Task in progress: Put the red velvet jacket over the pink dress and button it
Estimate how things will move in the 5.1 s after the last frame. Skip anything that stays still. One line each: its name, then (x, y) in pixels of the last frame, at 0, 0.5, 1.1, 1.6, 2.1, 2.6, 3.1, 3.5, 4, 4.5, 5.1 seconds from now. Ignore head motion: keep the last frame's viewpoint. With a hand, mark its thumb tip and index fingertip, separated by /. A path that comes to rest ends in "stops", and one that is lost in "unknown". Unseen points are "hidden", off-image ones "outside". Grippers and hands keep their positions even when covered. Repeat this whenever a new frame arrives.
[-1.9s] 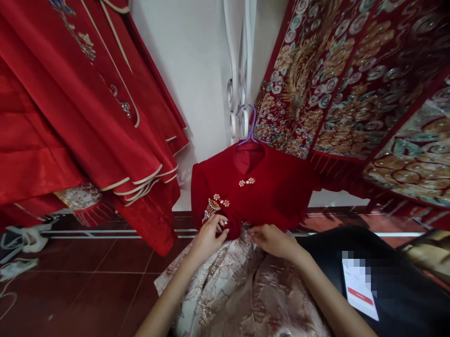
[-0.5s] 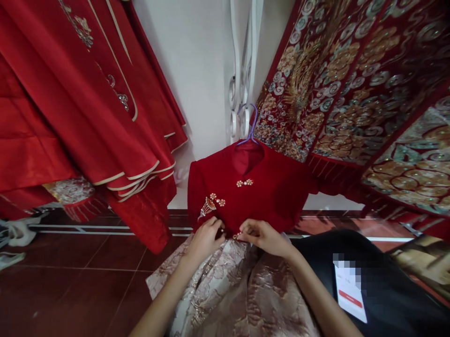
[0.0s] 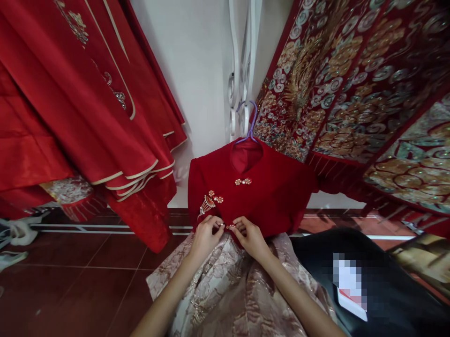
left hand: (222, 226)/(224, 226) (229, 230)/(227, 230) (229, 227)/(226, 227) (227, 230)/(227, 230) (194, 210)/(196, 203) (223, 230)/(222, 225) (228, 230)/(223, 229) (227, 229)/(225, 230) (219, 203)/(220, 202) (223, 198)/(224, 197) (244, 185)/(246, 181)
right hand: (233, 227)/(233, 226) (232, 225)/(232, 224) (233, 225)/(232, 224) (232, 226)/(231, 224) (253, 217)/(253, 204) (243, 225)/(237, 220) (232, 230)/(233, 225) (231, 232)/(233, 227) (245, 235)/(243, 231) (245, 236)/(243, 232) (247, 244)/(243, 239)

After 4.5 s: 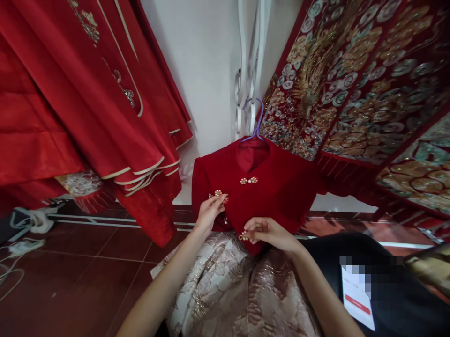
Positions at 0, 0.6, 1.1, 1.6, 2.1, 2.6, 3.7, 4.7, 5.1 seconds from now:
red velvet jacket: (252, 194) (254, 194) (257, 195) (251, 196) (254, 166) (259, 170) (214, 192) stops
pink brocade dress: (239, 290) (239, 290) (239, 290) (239, 290) (239, 290) (239, 290) (243, 267) stops
left hand: (226, 196)/(227, 196) (248, 184)/(249, 180) (252, 182)/(252, 186) (247, 183)/(246, 184) (217, 171)/(221, 172) (207, 164)/(207, 163) (194, 163)/(192, 166) (252, 200)/(249, 201) (250, 199)/(248, 202)
right hand: (247, 235)/(245, 231) (249, 243)/(244, 238) (251, 246)/(243, 237) (252, 194)/(253, 191) (284, 177)/(297, 163) (304, 172)/(307, 166) (320, 167)/(316, 165) (333, 194)/(333, 193) (337, 192)/(341, 190)

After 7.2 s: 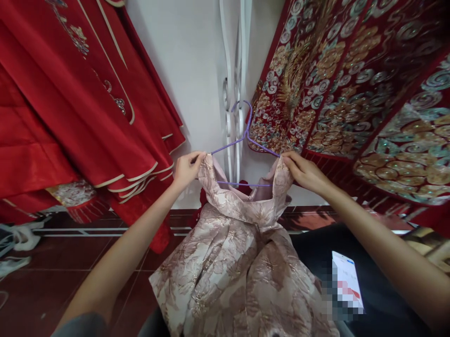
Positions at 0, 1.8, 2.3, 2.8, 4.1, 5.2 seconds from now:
red velvet jacket: (243, 189) (248, 182) (252, 180) (253, 178) (245, 173) (245, 186)
pink brocade dress: (241, 259) (238, 282) stops
right hand: (283, 160)/(278, 160) (269, 171)/(266, 171) (286, 168)/(285, 164) (286, 157)/(284, 157) (248, 196)/(248, 199) (243, 190)/(244, 186)

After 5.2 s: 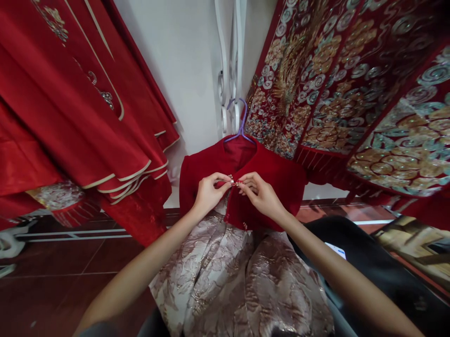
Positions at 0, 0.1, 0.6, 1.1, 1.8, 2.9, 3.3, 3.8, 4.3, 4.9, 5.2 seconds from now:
left hand: (232, 183)/(231, 181) (232, 183)/(231, 182) (235, 189)/(235, 186) (237, 187)/(236, 186) (239, 188)/(240, 183) (221, 227)/(229, 228) (248, 231)/(255, 218) (217, 214)/(214, 202) (218, 212)/(216, 200) (219, 200)/(220, 198) (223, 220)/(218, 200)
right hand: (241, 186)/(241, 183) (241, 186)/(241, 182) (242, 184)/(241, 183) (242, 184)/(242, 182) (242, 187)/(243, 176) (280, 199)/(280, 189) (236, 213)/(231, 199) (223, 205)/(226, 196) (224, 202)/(221, 199) (224, 197)/(220, 195) (244, 198)/(237, 197)

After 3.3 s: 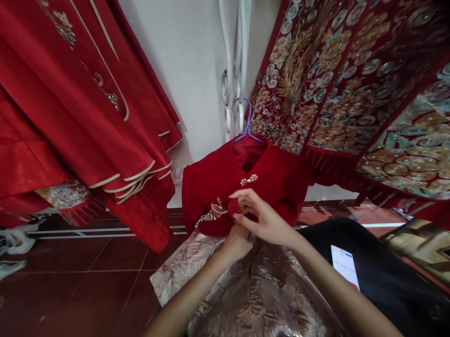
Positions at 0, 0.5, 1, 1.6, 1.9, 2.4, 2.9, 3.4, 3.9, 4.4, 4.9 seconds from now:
left hand: (252, 232)/(259, 219) (220, 215)/(217, 202) (221, 212)/(219, 200) (222, 200)/(223, 198) (226, 221)/(221, 200) (240, 243)/(243, 235) (240, 225)/(242, 214) (239, 224)/(227, 208) (229, 222)/(228, 207) (229, 232)/(224, 219) (227, 225)/(223, 224)
right hand: (239, 214)/(234, 199) (226, 205)/(230, 196) (228, 202)/(224, 200) (228, 197)/(223, 195) (247, 199)/(240, 197) (270, 213)/(260, 202) (269, 235)/(256, 232) (256, 224)/(249, 210) (250, 228)/(248, 223) (249, 226)/(244, 223) (232, 219)/(228, 216)

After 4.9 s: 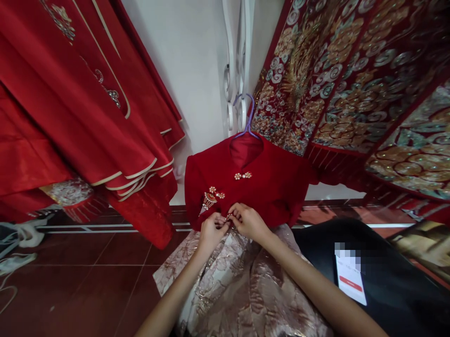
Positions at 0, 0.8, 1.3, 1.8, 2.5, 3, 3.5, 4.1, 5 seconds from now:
red velvet jacket: (245, 185) (246, 185) (246, 185) (246, 185) (245, 186) (246, 186) (246, 186) (247, 170) (249, 161)
left hand: (228, 224)/(225, 223) (227, 223)/(224, 219) (228, 223)/(225, 222) (231, 223)/(227, 222) (222, 195)/(221, 195) (243, 181)/(244, 175) (248, 180)/(252, 182) unknown
right hand: (234, 217)/(230, 215) (235, 222)/(232, 216) (244, 218)/(240, 214) (239, 229)/(233, 219) (248, 224)/(249, 219) (264, 238)/(262, 234) (268, 226)/(265, 221) (254, 173)/(264, 165) (290, 167)/(292, 153)

